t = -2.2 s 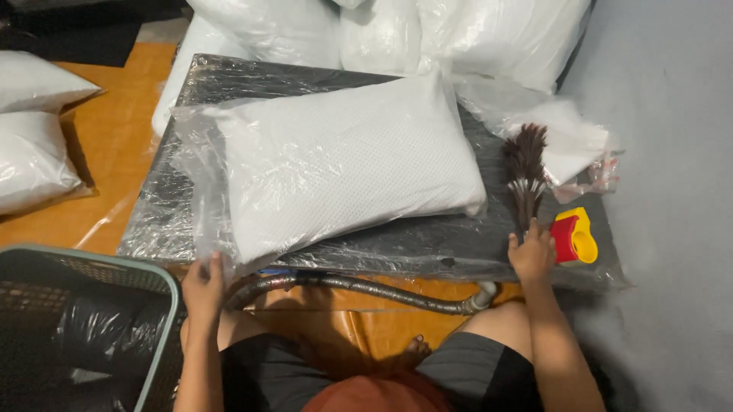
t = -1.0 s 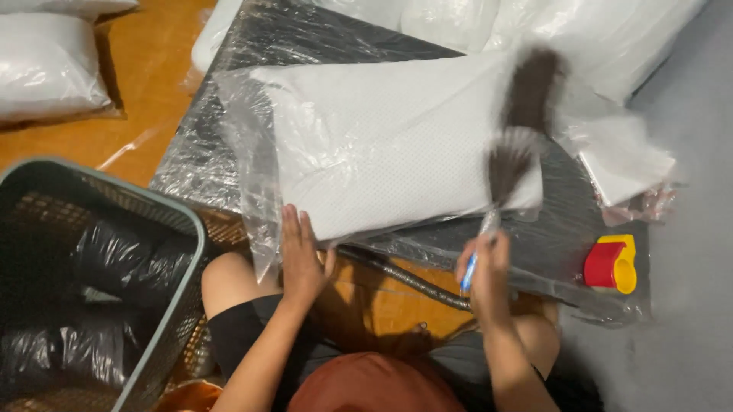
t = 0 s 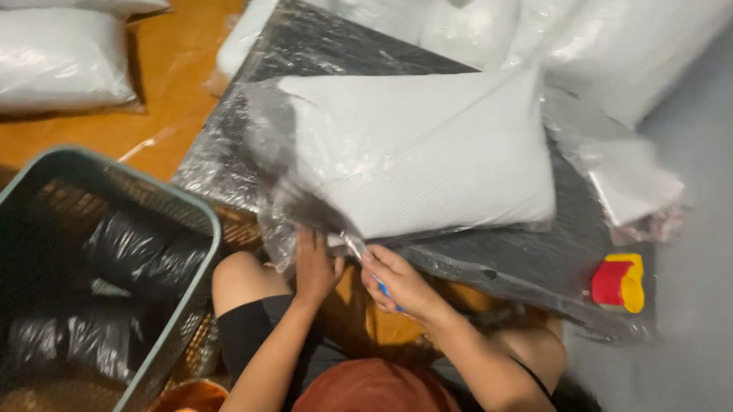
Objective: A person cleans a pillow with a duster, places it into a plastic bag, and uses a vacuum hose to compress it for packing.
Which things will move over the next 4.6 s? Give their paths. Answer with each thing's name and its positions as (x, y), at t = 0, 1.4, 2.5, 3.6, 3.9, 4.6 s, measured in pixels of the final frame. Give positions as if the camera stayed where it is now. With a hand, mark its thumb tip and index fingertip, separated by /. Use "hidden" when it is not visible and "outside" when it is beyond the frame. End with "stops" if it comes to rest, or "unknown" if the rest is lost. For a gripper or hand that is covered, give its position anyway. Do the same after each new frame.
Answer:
white pillow in clear plastic bag: (412, 154) (414, 154) (407, 161) (454, 168) (463, 162) (457, 166)
brown feather duster with blue handle: (304, 204) (396, 231) (552, 180) (501, 187) (440, 194) (382, 238)
left hand: (340, 255)/(321, 222) (337, 255)/(321, 223) (335, 257)/(319, 223) (375, 268)/(361, 251) (386, 266)/(386, 260) (371, 245)/(372, 242)
right hand: (371, 253)/(361, 248) (449, 318)/(454, 291) (566, 234)/(567, 231) (492, 284)/(505, 256) (473, 302)/(483, 271) (454, 314)/(455, 281)

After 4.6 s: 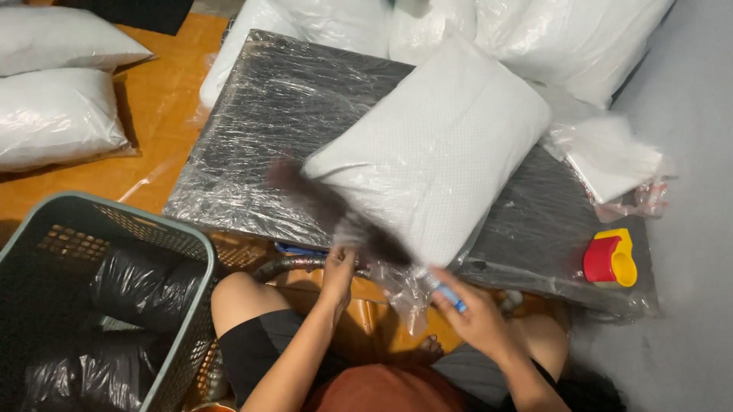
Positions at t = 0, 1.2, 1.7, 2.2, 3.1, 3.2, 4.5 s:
white pillow in clear plastic bag: (429, 154) (428, 155) (424, 152) (424, 149) (446, 141) (447, 141) (434, 143)
brown feather duster with blue handle: (361, 232) (359, 237) (446, 197) (545, 200) (565, 203) stops
vacuum hose with gray pipe nozzle: (510, 300) (510, 300) (510, 300) (510, 300) (510, 300) (510, 300) (438, 320)
left hand: (355, 241)/(357, 238) (316, 232)/(314, 225) (306, 223)/(296, 221) (283, 170)/(266, 163) (373, 199)/(361, 190) (376, 195)/(359, 183) (353, 245)/(348, 241)
right hand: (438, 298)/(436, 266) (427, 306)/(427, 278) (455, 304)/(461, 281) (539, 264)/(551, 256) (500, 205)/(523, 194) (506, 206)/(528, 195) (446, 346)/(448, 322)

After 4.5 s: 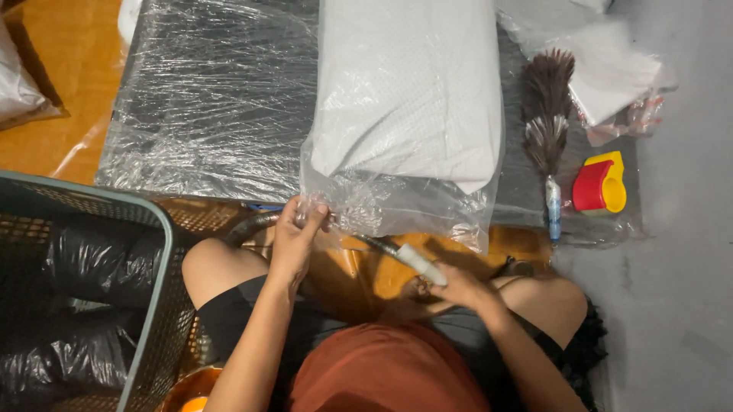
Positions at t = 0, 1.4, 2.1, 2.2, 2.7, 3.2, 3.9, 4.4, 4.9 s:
vacuum hose with gray pipe nozzle: (424, 267) (442, 228) (425, 245) (422, 249) (376, 239) (367, 254) (371, 249) (413, 247) (506, 168)
left hand: (324, 205)/(319, 200) (356, 214)/(354, 216) (349, 220)/(347, 217) (348, 218)/(346, 217) (355, 229)/(350, 214) (348, 214)/(347, 209) (344, 223)/(346, 220) (319, 195)/(322, 179) (339, 142)/(330, 140)
right hand: (433, 290)/(434, 265) (415, 235)/(423, 232) (402, 261)/(411, 252) (397, 266)/(406, 257) (364, 273)/(362, 228) (377, 276)/(372, 266) (374, 260)/(373, 273) (407, 260)/(408, 262) (503, 162)/(490, 155)

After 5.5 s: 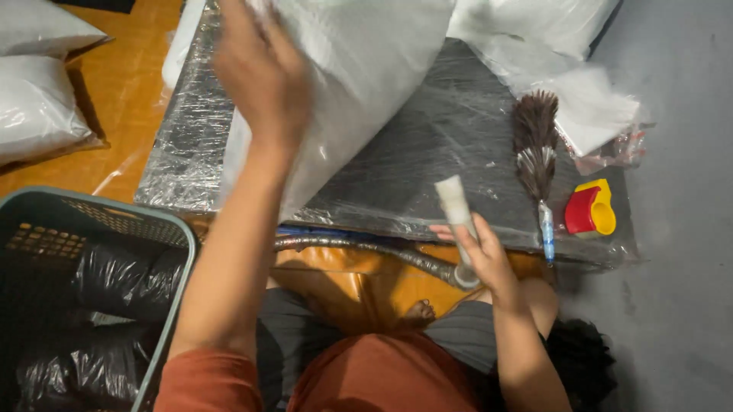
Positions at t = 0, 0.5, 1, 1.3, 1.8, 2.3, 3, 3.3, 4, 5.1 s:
white pillow in clear plastic bag: (349, 80) (434, 157) (417, 164) (398, 162) (385, 101) (382, 113) (379, 116) (379, 118) (377, 119) (380, 124)
vacuum hose with gray pipe nozzle: (460, 223) (493, 246) (479, 249) (482, 242) (479, 254) (430, 281) (436, 270) (438, 273) (454, 271) (420, 274)
left hand: (277, 36)/(274, 21) (442, 320)/(458, 288) (387, 236)/(344, 196) (414, 276)/(395, 232) (365, 155)/(352, 120) (372, 234)/(371, 231) (408, 237)/(406, 243) (401, 247)/(405, 235) (402, 235)/(388, 227) (406, 233)/(401, 231)
right hand: (458, 228)/(449, 206) (491, 250)/(492, 233) (478, 253)/(475, 235) (484, 250)/(479, 231) (480, 258)/(468, 252) (421, 295)/(420, 270) (419, 276)/(420, 262) (421, 280)/(422, 261) (437, 277)/(436, 262) (417, 269)/(413, 282)

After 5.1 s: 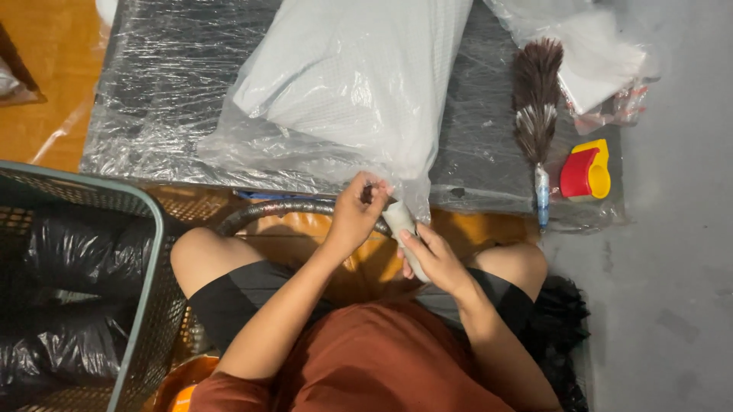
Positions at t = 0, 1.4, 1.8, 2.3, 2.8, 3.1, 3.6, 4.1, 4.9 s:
vacuum hose with gray pipe nozzle: (405, 235) (415, 219) (414, 220) (412, 218) (412, 220) (410, 218) (412, 218) (408, 217) (399, 216)
left hand: (390, 192)/(384, 190) (394, 195)/(389, 193) (394, 193)/(389, 192) (396, 197)/(388, 195) (409, 185)/(392, 173) (409, 176)/(397, 182) (386, 204)/(376, 207) (382, 191)/(381, 201) (405, 222)/(392, 203)
right hand: (402, 230)/(398, 243) (416, 212)/(451, 186) (414, 212)/(426, 190) (411, 211)/(423, 194) (410, 213)/(421, 196) (407, 213)/(418, 197) (412, 205)/(422, 195) (408, 202)/(418, 203) (409, 190)/(404, 194)

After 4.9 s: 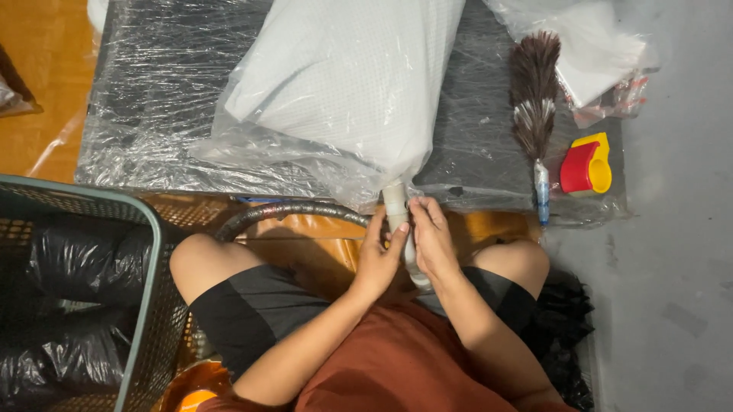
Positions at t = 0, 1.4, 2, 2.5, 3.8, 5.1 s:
white pillow in clear plastic bag: (349, 69) (348, 67) (352, 70) (349, 72) (364, 76) (364, 74)
vacuum hose with gray pipe nozzle: (399, 220) (391, 226) (398, 223) (399, 214) (415, 217) (409, 205)
left hand: (405, 227)/(392, 206) (396, 215)/(379, 204) (370, 195)/(373, 198) (377, 218)/(381, 235) (391, 209)/(378, 222) (323, 157)/(257, 142)
right hand: (408, 194)/(403, 197) (405, 224)/(412, 209) (393, 242)/(425, 203) (386, 234)/(417, 193) (398, 241)/(413, 217) (397, 219)/(409, 218)

